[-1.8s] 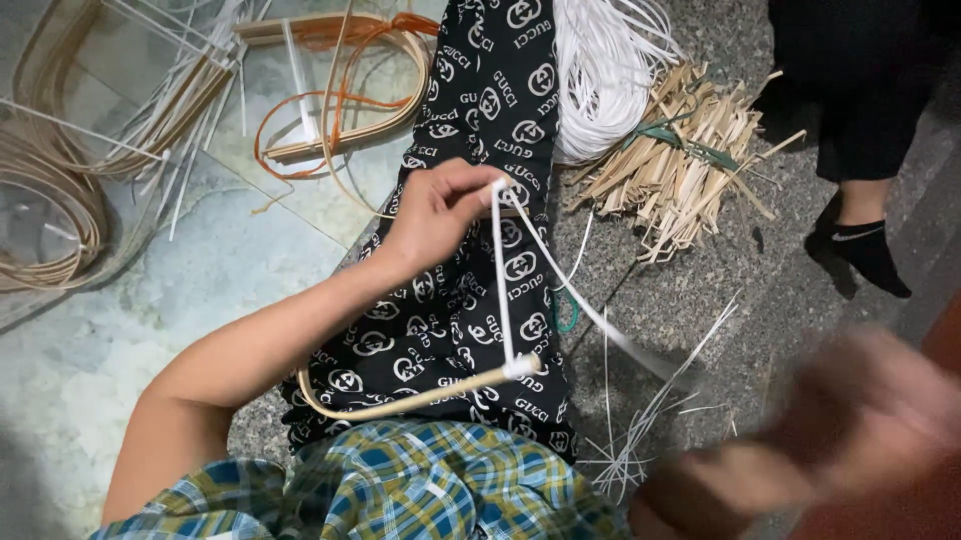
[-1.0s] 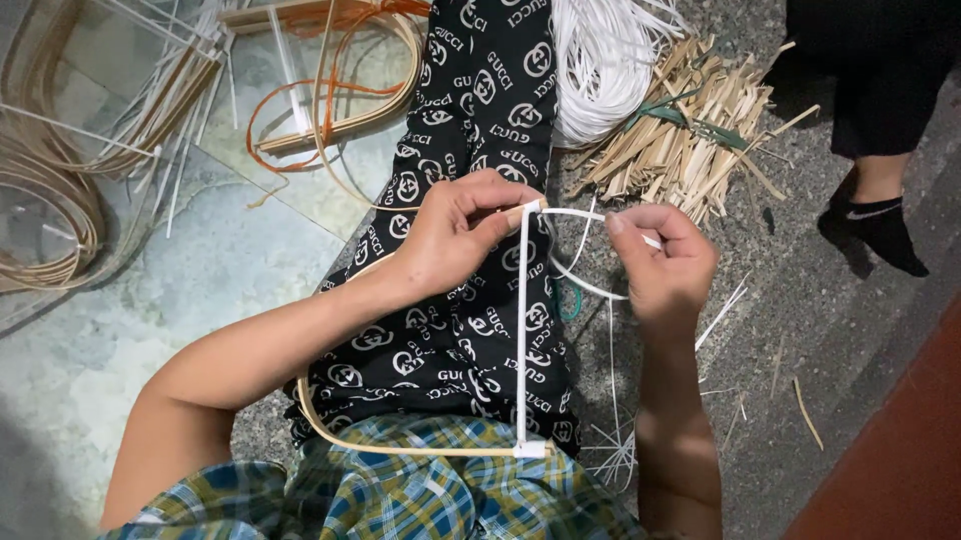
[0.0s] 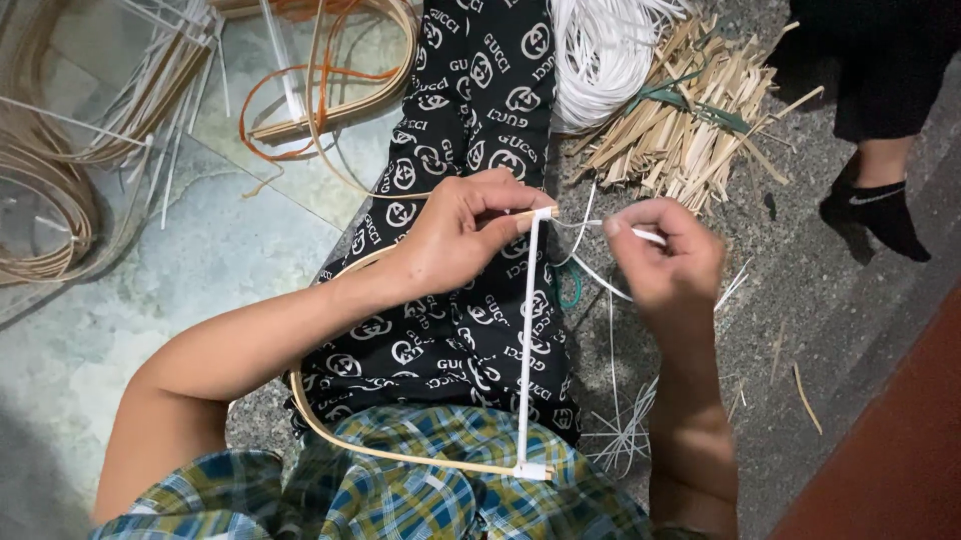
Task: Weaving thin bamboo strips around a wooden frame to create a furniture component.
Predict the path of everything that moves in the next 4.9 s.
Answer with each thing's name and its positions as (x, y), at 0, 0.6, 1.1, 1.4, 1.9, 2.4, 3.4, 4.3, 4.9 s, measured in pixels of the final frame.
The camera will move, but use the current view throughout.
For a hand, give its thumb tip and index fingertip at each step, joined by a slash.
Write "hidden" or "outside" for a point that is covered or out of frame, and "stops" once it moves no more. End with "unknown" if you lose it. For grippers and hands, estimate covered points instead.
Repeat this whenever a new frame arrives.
U-shaped bamboo frame with white-wrapped crossbar: (420, 461) (413, 471) (414, 468) (413, 473) (412, 471) (444, 402) (350, 500) (305, 438) outside
white plastic binding strip: (601, 225) (571, 243) (578, 242) (578, 235) (599, 253) (711, 243) (545, 276) (530, 259) (518, 246)
left hand: (530, 222)/(554, 210) (527, 232)/(551, 221) (528, 232)/(552, 223) (528, 236)/(556, 226) (536, 242)/(558, 230) (542, 230)/(558, 221) (511, 275)/(532, 264) (548, 324)/(576, 319) (368, 89)/(394, 85)
right hand: (614, 227)/(617, 229) (593, 255)/(592, 252) (596, 254)/(599, 254) (593, 243)/(593, 244) (564, 247)/(571, 231) (772, 225)/(699, 229) (605, 281)/(602, 297) unknown

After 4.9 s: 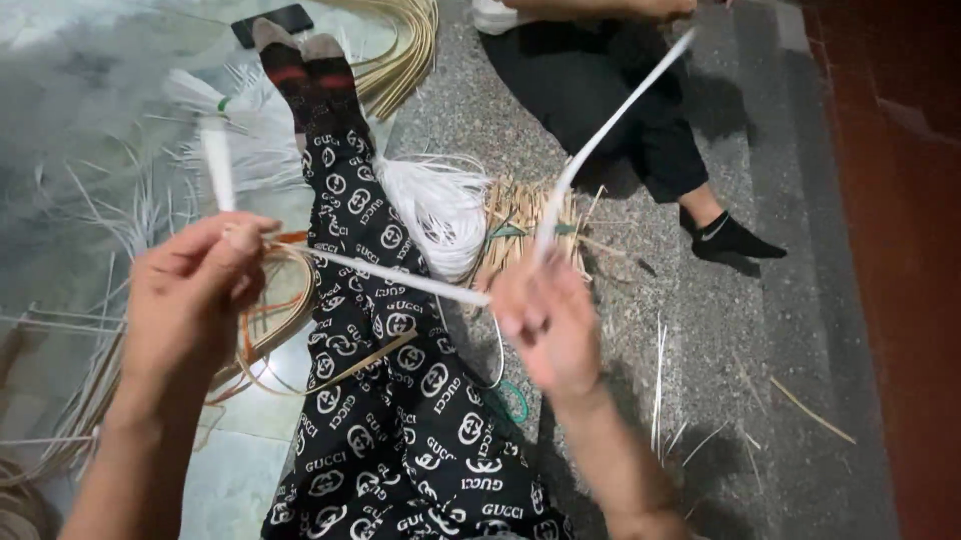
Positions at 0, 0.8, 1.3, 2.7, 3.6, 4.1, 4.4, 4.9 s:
U-shaped bamboo frame with white-wrapped crossbar: (219, 172) (248, 185) (247, 195) hidden hidden hidden hidden hidden
white plastic binding strip: (480, 299) (386, 173) (458, 246) (499, 240) stops
green-handled scissors: (509, 402) (500, 324) (549, 321) (525, 321) (502, 311) stops
long curved bamboo strip: (278, 387) (278, 387) (278, 387) (278, 387) (197, 320) (212, 288) (230, 285) (236, 293)
left hand: (247, 238)/(271, 226) (253, 196)/(229, 152) (298, 265)/(290, 246) (183, 236)/(164, 226) (397, 306)/(410, 282) (434, 341)/(452, 316) stops
right hand: (534, 268)/(527, 292) (505, 332)/(506, 308) (544, 335)/(545, 315) (540, 315)/(548, 309) (544, 237)/(544, 227) (517, 209)/(522, 210) (509, 223)/(514, 214) (529, 212)/(520, 216)

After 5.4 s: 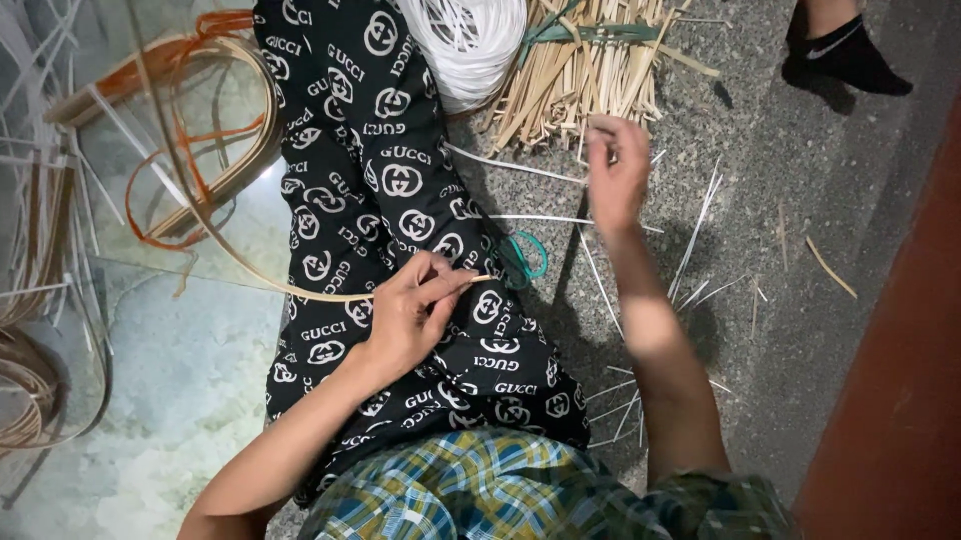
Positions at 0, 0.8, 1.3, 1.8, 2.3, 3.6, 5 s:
long curved bamboo strip: (203, 225) (200, 222) (211, 219) (222, 215) (241, 220) (182, 252) (19, 321)
short flat bamboo stick: hidden hidden hidden (567, 137) (427, 179) (402, 247) (269, 248)
left hand: (453, 294)/(471, 274) (460, 299)/(480, 281) (466, 288)/(486, 270) (463, 269)/(479, 247) (458, 263)/(460, 226) (436, 285)/(429, 255) (321, 208)/(316, 198)
right hand: (587, 135)/(588, 123) (591, 132)/(595, 123) (589, 135)/(591, 122) (571, 174)/(572, 174) (514, 235)/(500, 229) (470, 267)/(471, 258) (921, 224)/(935, 218)

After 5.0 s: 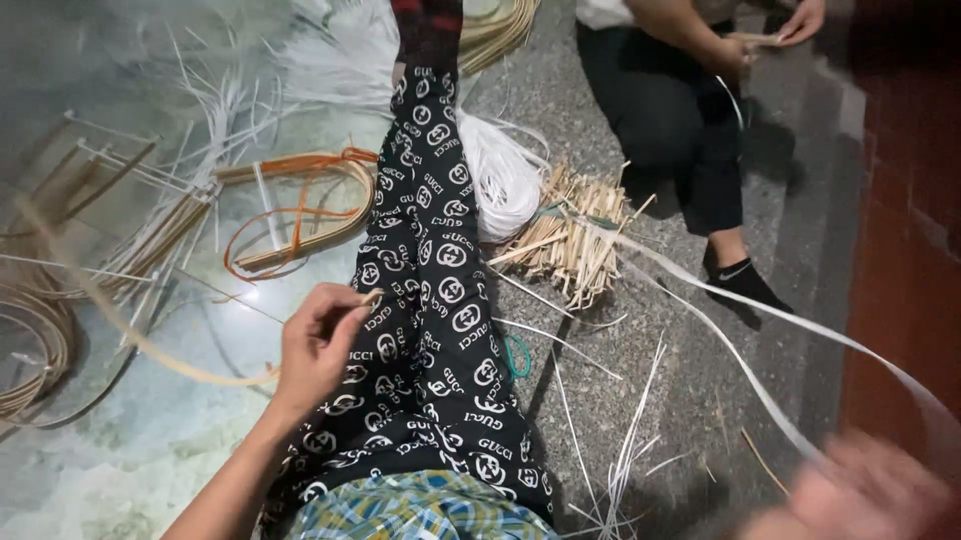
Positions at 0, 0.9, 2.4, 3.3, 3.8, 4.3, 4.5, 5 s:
long curved bamboo strip: (143, 342) (198, 358) (309, 385) (308, 366) (317, 364) (284, 380) (347, 359) (350, 353)
short flat bamboo stick: (323, 333) (397, 330) (436, 400) (438, 413) (440, 413) (398, 418) (447, 424) (449, 421)
white plastic binding strip: (766, 360) (516, 398) (492, 378) (516, 405) (514, 404) (498, 412) (511, 400) (511, 413)
left hand: (366, 315)/(365, 309) (399, 346)/(412, 329) (454, 399)/(461, 380) (469, 419)/(470, 398) (472, 415)/(478, 396) (481, 417)/(489, 404) (495, 430)/(501, 420) (495, 426)/(490, 425)
right hand: (746, 383)/(756, 381) (584, 443)/(574, 443) (514, 387)/(508, 383) (494, 403)/(491, 395) (491, 403)/(489, 394) (496, 410)/(505, 403) (514, 388)/(517, 387) (520, 402)/(527, 403)

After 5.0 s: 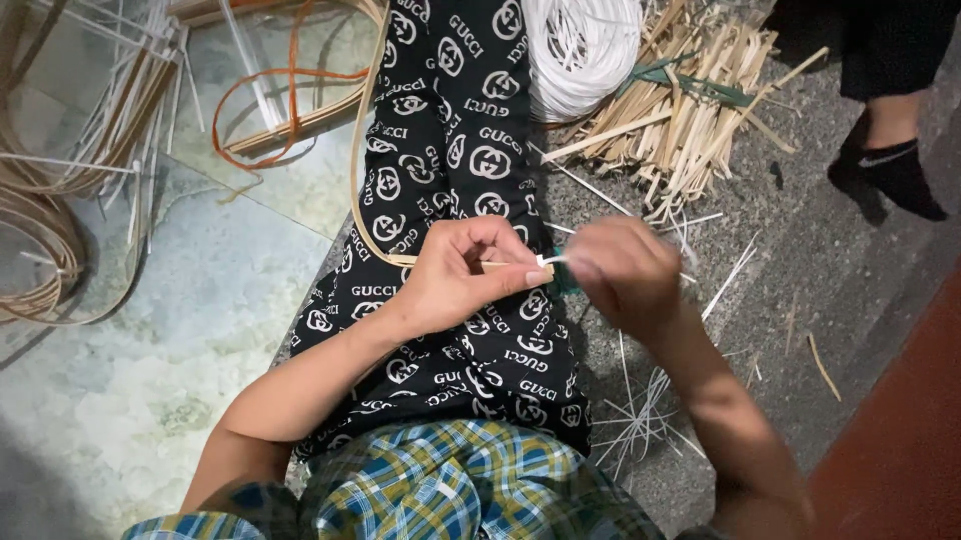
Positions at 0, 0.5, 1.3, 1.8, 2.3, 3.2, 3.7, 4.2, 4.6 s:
long curved bamboo strip: (356, 165) (323, 168) (222, 171) (242, 174) (266, 150) (603, 73) (491, 41) outside outside
short flat bamboo stick: (480, 264) (458, 263) (420, 252) (417, 242) (419, 241) (573, 253) (647, 296) outside (628, 135)
white plastic binding strip: (556, 261) (545, 283) (529, 297) (524, 296) (556, 286) (585, 234) (623, 252) (631, 220) (543, 245)
left hand: (536, 278)/(529, 274) (535, 266)/(545, 256) (521, 274)/(532, 253) (522, 277)/(534, 254) (545, 300)/(537, 276) (525, 297)/(548, 275) (493, 274)/(524, 259) (299, 72)/(312, 49) (454, 179)/(472, 159)
right hand: (570, 251)/(576, 251) (532, 306)/(545, 320) (527, 333)/(510, 337) (521, 335)/(510, 347) (567, 269)/(552, 277) (530, 218)/(536, 203) (717, 259)/(699, 240) (917, 378)/(918, 380) (640, 212)/(642, 179)

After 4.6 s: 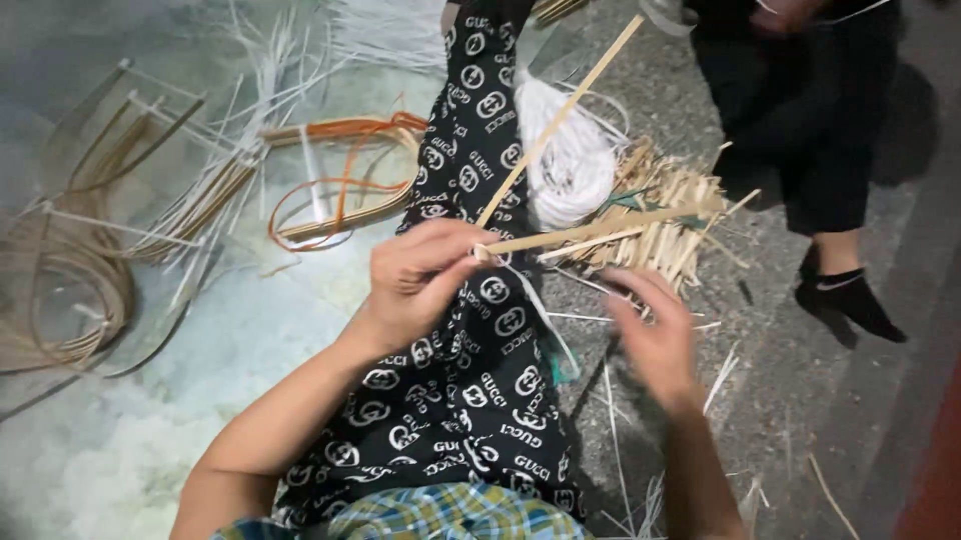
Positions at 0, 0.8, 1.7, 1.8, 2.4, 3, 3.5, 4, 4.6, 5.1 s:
long curved bamboo strip: (548, 132) (504, 146) (507, 142) (519, 136) (513, 140) (509, 155) (510, 154) (490, 174) (486, 154) (472, 152)
short flat bamboo stick: (601, 228) (627, 202) (582, 279) (599, 272) (671, 261) (594, 269) (610, 239) (531, 286) (576, 236) (599, 234)
white plastic binding strip: (541, 307) (528, 312) (548, 235) (621, 218) (521, 271) (569, 232) (505, 300) (525, 259) (467, 277) (481, 289)
left hand: (474, 255)/(489, 240) (490, 296)/(503, 273) (480, 291)/(488, 273) (471, 288)/(479, 268) (491, 301)/(501, 283) (476, 287)/(489, 269) (481, 289)/(491, 273) (495, 298)/(499, 276) (460, 281)/(467, 260) (473, 306)/(495, 269)
right hand: (619, 301)/(618, 275) (523, 315)/(521, 312) (604, 218)/(603, 205) (724, 188)/(725, 174) (518, 267)/(521, 263) (658, 198)/(655, 191) (520, 315)/(513, 309) (531, 247)/(540, 245) (494, 290)/(489, 268) (502, 299)/(498, 302)

